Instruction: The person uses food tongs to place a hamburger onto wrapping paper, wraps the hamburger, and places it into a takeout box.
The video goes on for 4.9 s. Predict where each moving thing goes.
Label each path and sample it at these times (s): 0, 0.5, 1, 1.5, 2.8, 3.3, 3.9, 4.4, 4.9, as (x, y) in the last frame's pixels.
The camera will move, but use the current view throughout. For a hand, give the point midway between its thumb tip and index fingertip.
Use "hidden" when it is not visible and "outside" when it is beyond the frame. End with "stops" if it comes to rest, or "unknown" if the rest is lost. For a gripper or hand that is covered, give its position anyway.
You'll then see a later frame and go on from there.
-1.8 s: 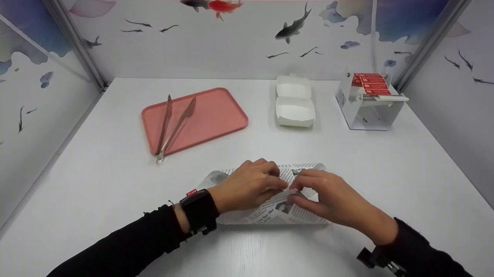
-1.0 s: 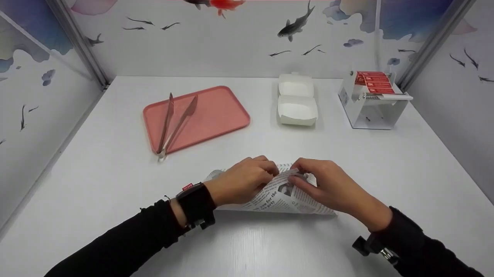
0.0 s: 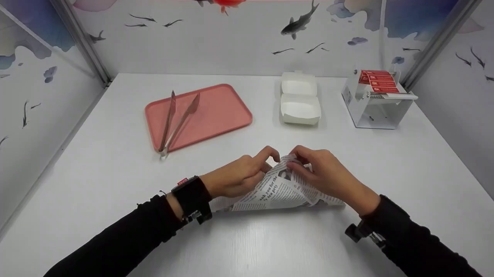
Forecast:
hamburger in newsprint-patterned wrapping paper: (274, 189) (273, 189) (273, 191) (273, 191) (278, 195) (286, 198) (291, 198) stops
left hand: (275, 169) (282, 178) (281, 184) (283, 184) (287, 189) (287, 193) (293, 192) stops
right hand: (292, 166) (290, 163) (287, 162) (287, 159) (297, 182) (295, 183) (297, 181) (311, 151) (304, 160)

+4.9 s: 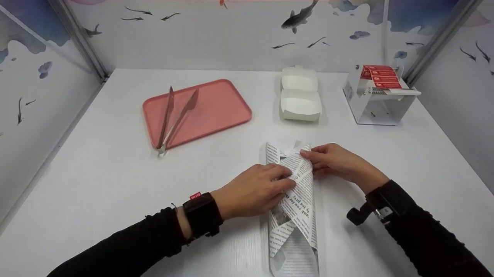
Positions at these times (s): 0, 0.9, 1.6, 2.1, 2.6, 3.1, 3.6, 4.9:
hamburger in newsprint-patterned wrapping paper: (291, 195) (292, 195) (291, 195) (291, 196) (291, 195) (286, 188) stops
left hand: (292, 190) (291, 192) (294, 190) (294, 190) (293, 189) (289, 182) stops
right hand: (305, 157) (291, 141) (292, 132) (291, 142) (289, 142) (290, 134) (291, 133) (295, 136)

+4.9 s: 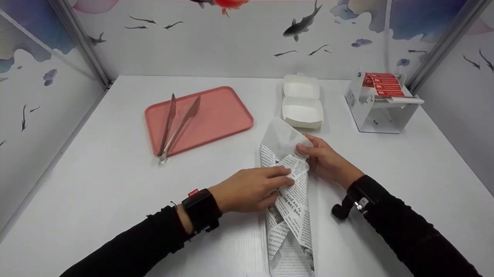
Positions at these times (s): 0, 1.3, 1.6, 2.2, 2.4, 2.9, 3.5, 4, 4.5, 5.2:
left hand: (288, 189) (277, 162) (273, 151) (278, 160) (275, 157) (277, 162) (274, 160) (273, 161) (267, 156) (274, 154)
right hand: (296, 144) (300, 164) (300, 164) (302, 164) (305, 164) (296, 170) (295, 171) (295, 172) (295, 170) (299, 167)

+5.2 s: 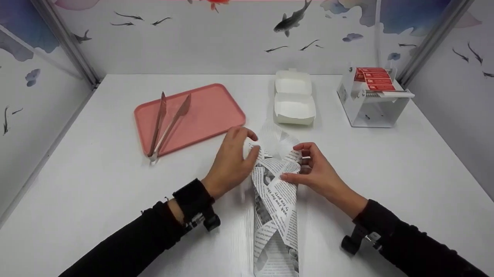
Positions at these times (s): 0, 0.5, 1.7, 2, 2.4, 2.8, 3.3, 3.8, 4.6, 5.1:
left hand: (266, 152) (286, 189) (285, 189) (286, 189) (286, 189) (286, 190) (285, 190) (287, 190) (284, 191) (268, 180)
right hand: (292, 164) (293, 150) (281, 148) (277, 149) (278, 148) (279, 151) (277, 168) (283, 164) (284, 188) (284, 197)

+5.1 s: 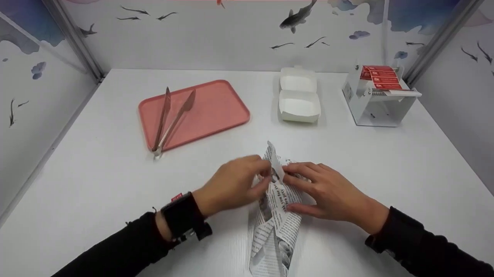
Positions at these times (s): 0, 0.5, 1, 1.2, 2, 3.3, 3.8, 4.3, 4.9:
left hand: (272, 177) (275, 152) (259, 154) (254, 151) (279, 162) (290, 188) stops
right hand: (288, 194) (289, 195) (288, 194) (287, 194) (287, 195) (303, 167) (294, 166) (290, 166) (276, 162)

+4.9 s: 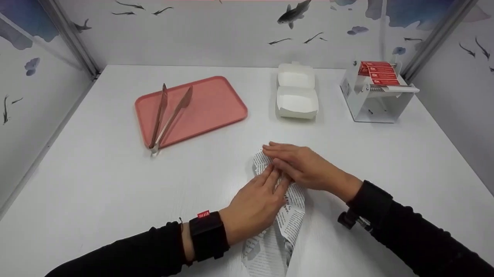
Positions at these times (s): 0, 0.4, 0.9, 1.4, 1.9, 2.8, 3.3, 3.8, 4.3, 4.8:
hamburger in newsprint-patterned wrapping paper: (278, 201) (277, 201) (277, 201) (278, 190) (280, 180) (282, 172) (284, 177) (284, 178) (285, 173) (285, 165)
left hand: (289, 187) (290, 188) (289, 188) (290, 174) (289, 168) (287, 170) (284, 167) (284, 173) stops
right hand: (274, 158) (272, 160) (283, 165) (298, 185) (296, 211) (305, 187) (307, 211) (289, 209) (294, 198) (300, 174)

